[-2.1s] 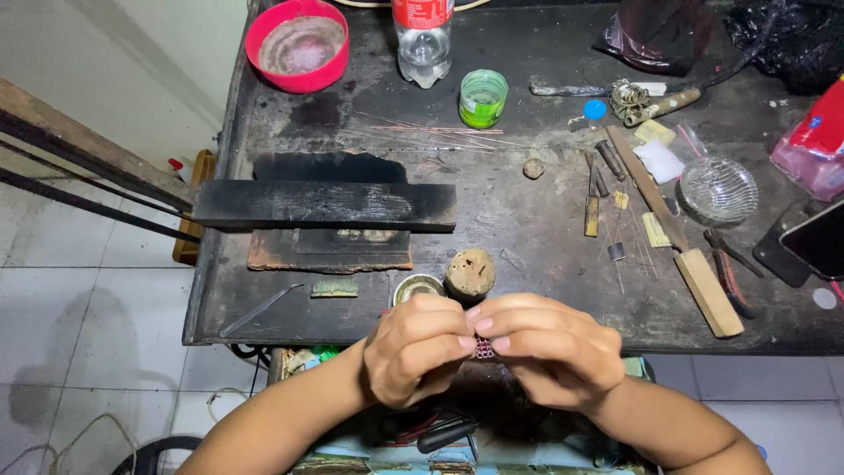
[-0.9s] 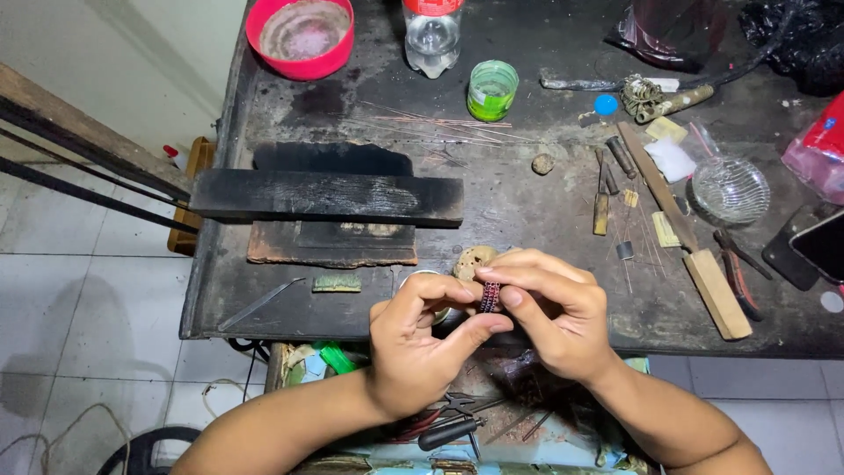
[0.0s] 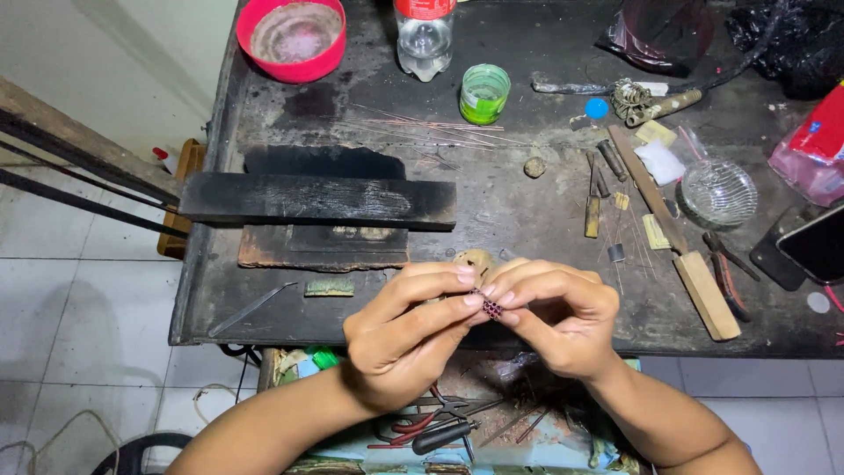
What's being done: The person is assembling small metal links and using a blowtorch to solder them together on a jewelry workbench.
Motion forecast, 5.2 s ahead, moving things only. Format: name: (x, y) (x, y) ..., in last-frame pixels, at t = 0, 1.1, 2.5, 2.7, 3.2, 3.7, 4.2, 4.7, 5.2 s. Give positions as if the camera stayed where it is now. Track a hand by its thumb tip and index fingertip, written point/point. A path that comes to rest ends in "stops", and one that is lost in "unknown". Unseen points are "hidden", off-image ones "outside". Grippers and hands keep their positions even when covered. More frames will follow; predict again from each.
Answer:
small copper chain-link band: (489, 306) (492, 316) (489, 311) (488, 309) (492, 300) (498, 313) (487, 293) (486, 284) (485, 282)
left hand: (478, 313)/(475, 300) (477, 326)/(476, 311) (475, 319)/(477, 306) (478, 317)/(477, 305) (476, 304)/(478, 291) (506, 340)/(479, 326) (496, 322)/(474, 314) (489, 309)/(470, 304) (485, 302)/(471, 296)
right hand: (499, 312)/(504, 307) (505, 324)/(507, 319) (503, 317)/(503, 312) (504, 315)/(503, 312) (507, 305)/(503, 296) (517, 291)/(495, 286) (502, 284)/(482, 270) (500, 280)/(483, 261) (499, 278)/(485, 263)

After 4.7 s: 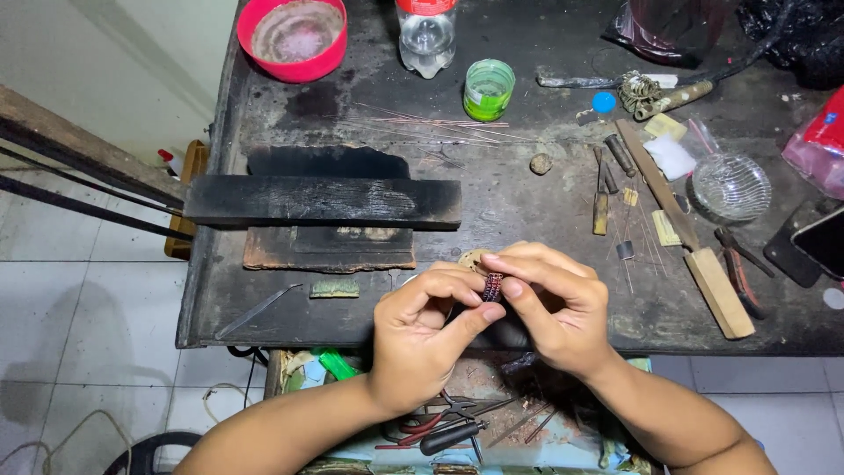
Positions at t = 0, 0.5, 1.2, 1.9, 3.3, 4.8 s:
small copper chain-link band: (492, 286) (491, 284) (495, 295) (496, 306) (493, 292) (485, 283)
left hand: (495, 312)/(475, 307) (491, 305)/(476, 300) (474, 306)/(479, 288) (476, 302)/(485, 290) (465, 299)/(497, 288) (460, 284)/(498, 274)
right hand: (506, 282)/(488, 262) (505, 280)/(491, 264) (511, 295)/(510, 288) (513, 322)/(521, 300) (480, 324)/(502, 284) (475, 321)/(520, 238)

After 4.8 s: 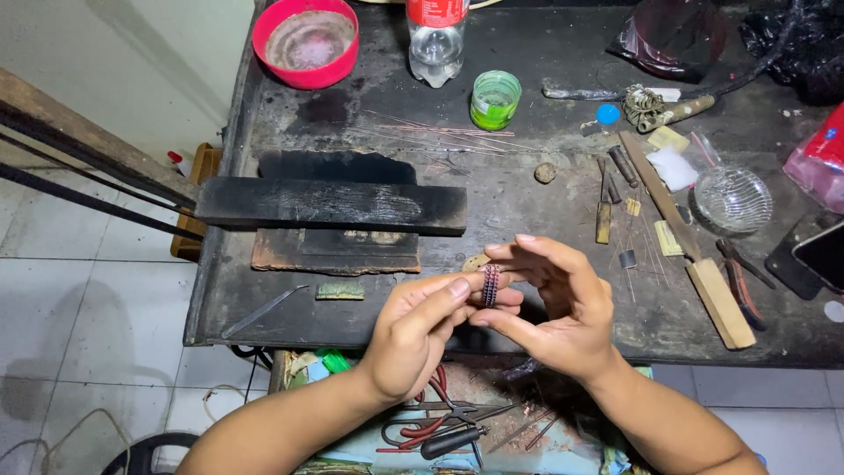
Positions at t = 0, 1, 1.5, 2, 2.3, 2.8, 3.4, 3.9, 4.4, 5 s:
small copper chain-link band: (489, 285) (486, 267) (484, 271) (483, 252) (474, 235) (479, 250) (495, 251) (501, 252) (499, 251) (515, 249)
left hand: (465, 286)/(503, 277) (476, 281)/(481, 256) (473, 274)/(471, 258) (463, 256)/(462, 254) (459, 246)/(452, 249) (472, 274)/(472, 276) (442, 256)/(440, 250) (390, 319)/(386, 297) (394, 322)/(395, 312) (396, 321)/(398, 310)
right hand: (479, 323)/(525, 241) (494, 281)/(511, 258) (500, 275)/(508, 270) (501, 259)/(512, 238) (485, 261)/(499, 224) (483, 275)/(495, 232) (498, 269)/(526, 225) (506, 275)/(534, 232) (503, 273)/(531, 232) (524, 261)/(521, 258)

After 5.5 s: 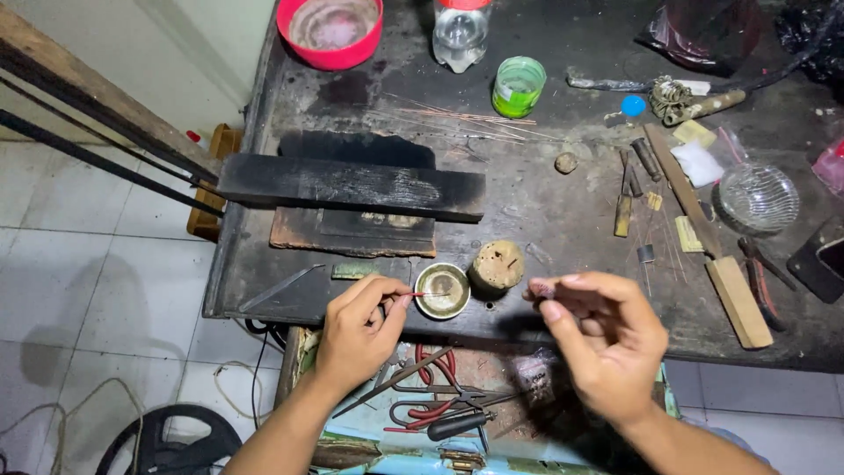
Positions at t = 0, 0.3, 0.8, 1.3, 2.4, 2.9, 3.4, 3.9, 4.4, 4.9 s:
small copper chain-link band: (535, 296) (526, 297) (503, 299) (493, 303) (498, 305) (496, 315) stops
thin red-handled applicator brush: (422, 294) (424, 293) (422, 294) (426, 296) (423, 306) (443, 322) stops
left hand: (405, 300)/(411, 296) (406, 299)/(410, 297) (406, 298)/(408, 300) (408, 302)/(411, 304) (407, 307)/(412, 309) (422, 327)/(422, 325) stops
right hand: (547, 310)/(567, 286) (537, 303)/(536, 294) (515, 306)/(516, 298) (501, 314)/(509, 304) (501, 318)/(518, 298) (498, 324)/(511, 312) stops

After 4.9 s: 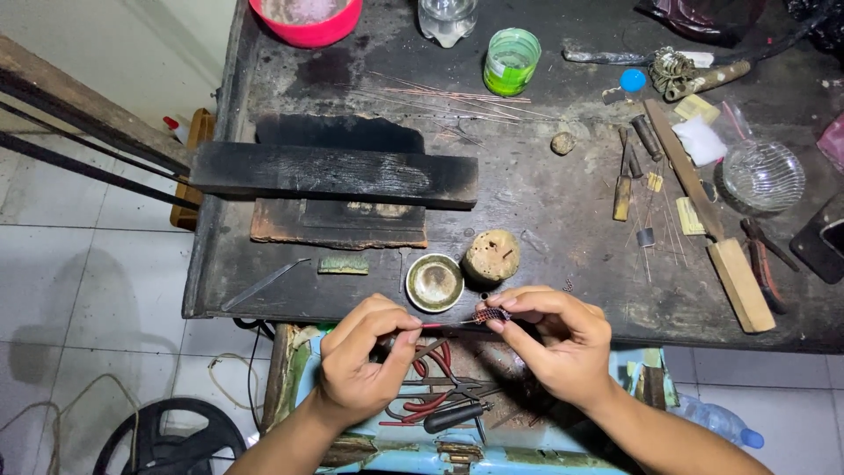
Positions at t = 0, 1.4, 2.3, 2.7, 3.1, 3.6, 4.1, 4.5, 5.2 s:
thin red-handled applicator brush: (438, 325) (416, 295) (421, 291) (422, 290) (422, 291) (429, 313) stops
left hand: (411, 329)/(416, 324) (400, 299)/(404, 303) (402, 295)/(404, 299) (403, 295)/(405, 299) (402, 295)/(404, 299) (406, 314)/(413, 318) stops

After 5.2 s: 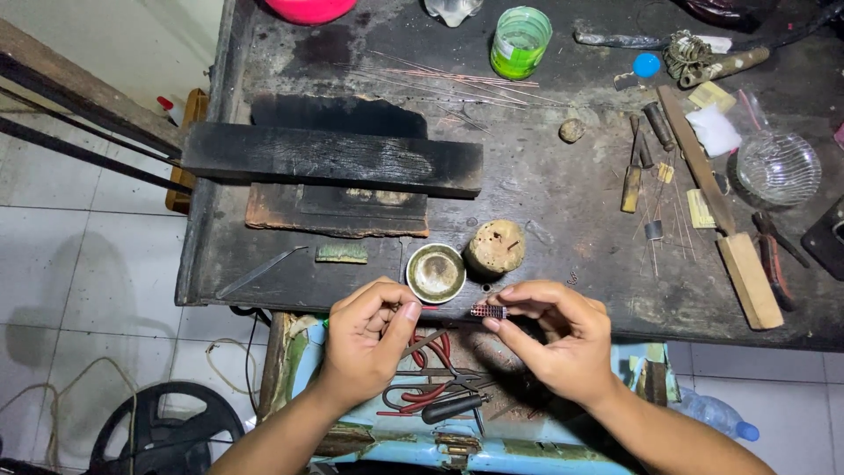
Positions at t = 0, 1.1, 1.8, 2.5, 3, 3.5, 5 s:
thin red-handled applicator brush: (435, 307) (426, 307) (421, 283) (419, 280) (431, 309) (436, 314) (433, 306)
left hand: (413, 305)/(418, 314) (403, 306)/(408, 312) (400, 288)/(404, 290) (401, 286)/(404, 288) (413, 305)/(415, 311) stops
right hand: (488, 326)/(505, 299) (491, 325)/(507, 296) (496, 310)/(509, 292) (495, 310)/(507, 285) (493, 317)/(506, 294) stops

